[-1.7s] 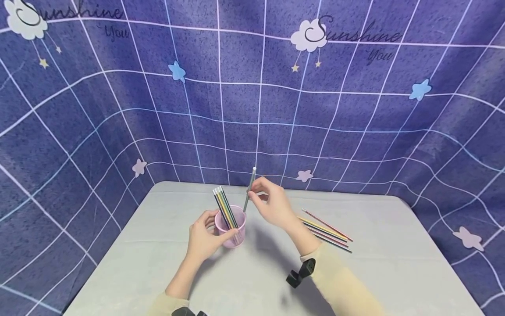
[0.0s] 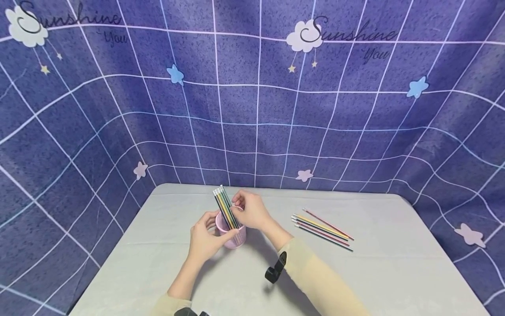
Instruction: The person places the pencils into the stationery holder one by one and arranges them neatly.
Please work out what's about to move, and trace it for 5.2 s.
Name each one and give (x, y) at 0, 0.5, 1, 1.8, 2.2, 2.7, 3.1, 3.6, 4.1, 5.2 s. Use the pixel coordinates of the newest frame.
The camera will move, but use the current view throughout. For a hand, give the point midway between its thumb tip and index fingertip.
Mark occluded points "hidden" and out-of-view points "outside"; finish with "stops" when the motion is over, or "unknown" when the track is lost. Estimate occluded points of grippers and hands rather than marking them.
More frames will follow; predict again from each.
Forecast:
dark blue pencil: (325, 239) (325, 239) (325, 239) (325, 239) (325, 239) (316, 235) (305, 220) (280, 202) (258, 194) (230, 207)
right hand: (227, 205) (225, 202) (232, 201) (299, 213) (310, 232) (307, 231) (295, 217) (271, 196) (251, 189) (223, 203)

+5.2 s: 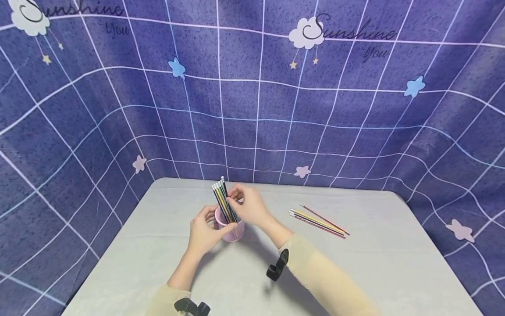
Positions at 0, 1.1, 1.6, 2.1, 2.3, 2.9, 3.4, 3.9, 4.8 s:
red and black pencil: (319, 226) (319, 226) (319, 226) (319, 226) (319, 226) (319, 226) (319, 226) (318, 224) (313, 211)
right hand: (223, 197) (217, 203) (217, 203) (222, 201) (229, 198) (272, 192) (300, 206) (310, 224) (307, 209)

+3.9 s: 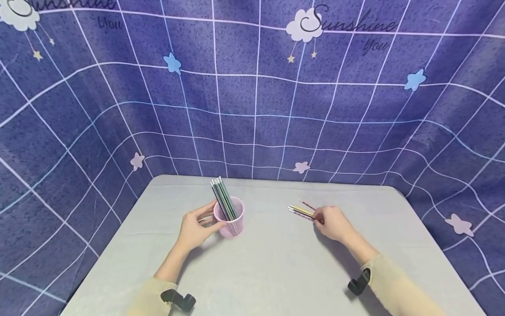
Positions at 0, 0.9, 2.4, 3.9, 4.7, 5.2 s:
red and black pencil: (316, 221) (312, 208) (243, 187) (227, 200) stops
right hand: (309, 220) (306, 205) (239, 187) (220, 200) (233, 192) (254, 184)

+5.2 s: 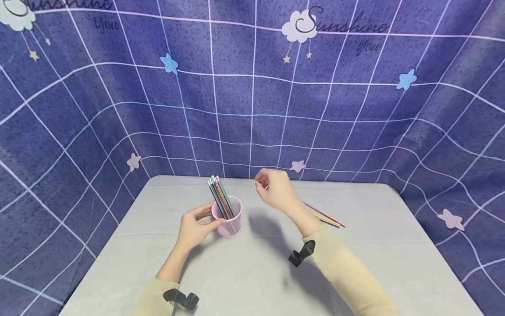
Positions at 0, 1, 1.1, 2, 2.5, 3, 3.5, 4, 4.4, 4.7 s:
dark blue pencil: (320, 219) (320, 219) (320, 219) (312, 217) (310, 215) (294, 201) (279, 188) (254, 180) (242, 183) (237, 189)
right hand: (252, 182) (298, 198) (300, 201) (304, 217) (302, 214) (289, 201) (273, 188) (251, 182) (237, 184) (232, 189)

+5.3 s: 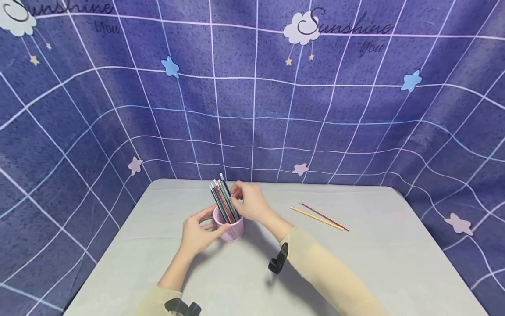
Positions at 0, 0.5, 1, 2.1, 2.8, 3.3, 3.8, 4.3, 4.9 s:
yellow pencil: (318, 219) (318, 219) (318, 219) (318, 219) (312, 217) (313, 216) (304, 195) (271, 180) (241, 191)
right hand: (226, 196) (227, 199) (227, 199) (294, 195) (303, 215) (305, 212) (294, 190) (267, 177) (238, 189)

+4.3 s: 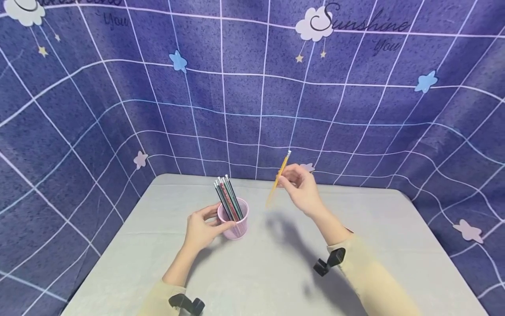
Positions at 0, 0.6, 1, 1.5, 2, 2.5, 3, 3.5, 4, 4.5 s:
yellow pencil: (278, 180) (247, 190) (237, 195) (232, 199) stops
red pencil: (329, 218) (329, 218) (329, 218) (329, 218) (329, 218) (329, 218) (329, 218) (328, 218) (327, 214) (309, 189)
right hand: (274, 177) (243, 188) (233, 194) (227, 199) (226, 200) (263, 182) (309, 191) (319, 215) (321, 212) (302, 186)

